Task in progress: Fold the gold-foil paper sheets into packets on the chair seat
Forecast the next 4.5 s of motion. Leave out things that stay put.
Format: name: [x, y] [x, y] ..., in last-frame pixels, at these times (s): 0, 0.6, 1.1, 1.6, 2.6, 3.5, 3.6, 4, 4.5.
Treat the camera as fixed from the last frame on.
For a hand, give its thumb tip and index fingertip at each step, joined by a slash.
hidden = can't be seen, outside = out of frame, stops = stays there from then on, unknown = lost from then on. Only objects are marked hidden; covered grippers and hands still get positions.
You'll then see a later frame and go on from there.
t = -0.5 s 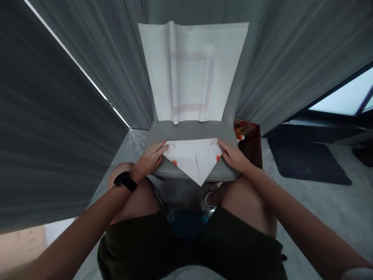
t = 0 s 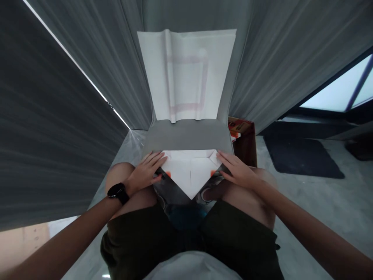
folded white paper with orange and gold foil: [191, 169] [188, 175] [192, 133] [189, 137] [200, 148] [200, 146] [200, 146] [200, 147] [196, 150]
left hand: [161, 172]/[167, 158] [160, 169]/[167, 162] [162, 137]/[161, 133] [166, 144]/[163, 144] [185, 172]/[193, 170] [191, 167]/[189, 169] [190, 167]/[188, 169] [189, 167]/[185, 167] [199, 172]/[191, 182]
right hand: [220, 171]/[215, 154] [215, 175]/[206, 167] [222, 144]/[219, 143] [212, 133]/[212, 125] [198, 180]/[193, 173] [201, 172]/[200, 177] [201, 172]/[201, 177] [201, 173]/[204, 174] [201, 176]/[207, 174]

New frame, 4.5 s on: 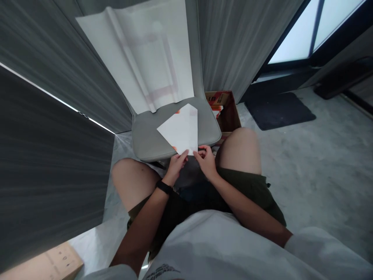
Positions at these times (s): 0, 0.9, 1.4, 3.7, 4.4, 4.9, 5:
folded white paper with orange and gold foil: [182, 130] [175, 132] [178, 132] hidden [173, 139] stops
right hand: [193, 152]/[199, 148] [192, 146]/[192, 154] [187, 151]/[189, 156] [200, 159]/[197, 155] [188, 160]/[182, 160] [185, 160]/[180, 161] [184, 161]/[180, 162]

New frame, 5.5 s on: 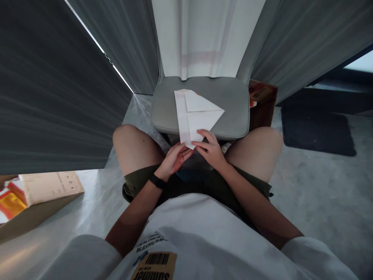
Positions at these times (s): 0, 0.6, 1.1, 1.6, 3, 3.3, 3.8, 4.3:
left hand: [186, 143]/[186, 142] [188, 140]/[184, 138] [186, 141]/[175, 137] [185, 141]/[185, 139] [189, 142]/[188, 144] [189, 141]/[187, 144] [188, 142]/[187, 143] [187, 141]/[181, 137]
right hand: [196, 145]/[190, 144] [192, 149]/[189, 148] [190, 150]/[185, 150] [189, 149]/[187, 150] [199, 144]/[200, 141] [197, 143]/[198, 144] [196, 143]/[198, 143] [198, 144]/[211, 133]

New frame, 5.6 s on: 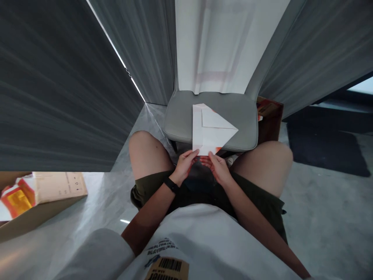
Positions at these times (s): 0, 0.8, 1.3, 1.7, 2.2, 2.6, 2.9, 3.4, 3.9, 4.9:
folded white paper with orange and gold foil: [210, 129] [202, 132] [199, 136] [200, 136] [202, 134] [218, 131] [217, 128] [216, 127] [217, 127] [201, 127]
left hand: [200, 151]/[199, 153] [202, 151]/[200, 152] [212, 152]/[210, 152] [211, 149]/[209, 149] [219, 150]/[213, 148] [241, 156]/[236, 157] [191, 130]/[191, 129] [191, 136]/[195, 132] [192, 131]/[187, 125] [255, 155]/[249, 163]
right hand: [208, 152]/[203, 157] [205, 155]/[205, 158] [218, 148]/[218, 153] [218, 149]/[217, 153] [223, 146]/[220, 151] [243, 136]/[239, 138] [243, 128]/[243, 125] [239, 134]/[236, 130] [242, 135]/[248, 135] [214, 79]/[209, 78]

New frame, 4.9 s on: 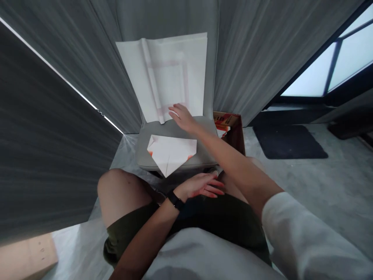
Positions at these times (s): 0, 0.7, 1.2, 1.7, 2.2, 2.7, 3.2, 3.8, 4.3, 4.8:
folded white paper with orange and gold foil: [170, 152] [170, 154] [176, 160] [175, 160] [175, 159] [175, 159] [175, 156] [177, 154] stops
left hand: [216, 171]/[217, 178] [148, 154]/[154, 146] [154, 165]/[156, 157] [153, 160]/[156, 158] [152, 157]/[155, 154] [152, 157]/[156, 155] [152, 149]/[153, 152] stops
right hand: [169, 112]/[167, 111] [192, 157]/[189, 150] [199, 161]/[197, 157] [198, 160]/[196, 157] [198, 159]/[195, 153] [198, 157]/[194, 153] [196, 151]/[196, 151] [200, 146]/[200, 151] stops

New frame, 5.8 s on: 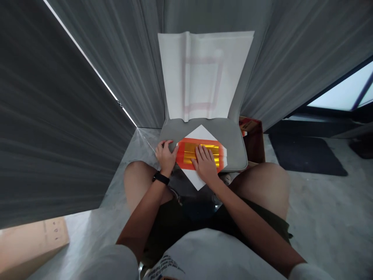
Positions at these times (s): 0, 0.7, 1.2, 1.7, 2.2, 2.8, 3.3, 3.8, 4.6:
folded white paper with orange and gold foil: [200, 156] [199, 155] [200, 155] [199, 154] [201, 155] [202, 155] [201, 163] [208, 148] [214, 131]
left hand: [177, 146]/[173, 142] [176, 146]/[172, 141] [186, 149]/[185, 139] [187, 149]/[182, 138] [189, 150]/[184, 138] [187, 159]/[187, 145] [176, 167]/[184, 160] [192, 167]/[187, 162] [223, 163]/[218, 163]
right hand: [191, 158]/[194, 146] [214, 159]/[220, 148] [216, 157]/[219, 147] [196, 156]/[199, 144] [213, 158]/[220, 146] [221, 162]/[222, 149] [204, 197]/[201, 192] [245, 138]/[224, 140] [217, 171]/[220, 154]

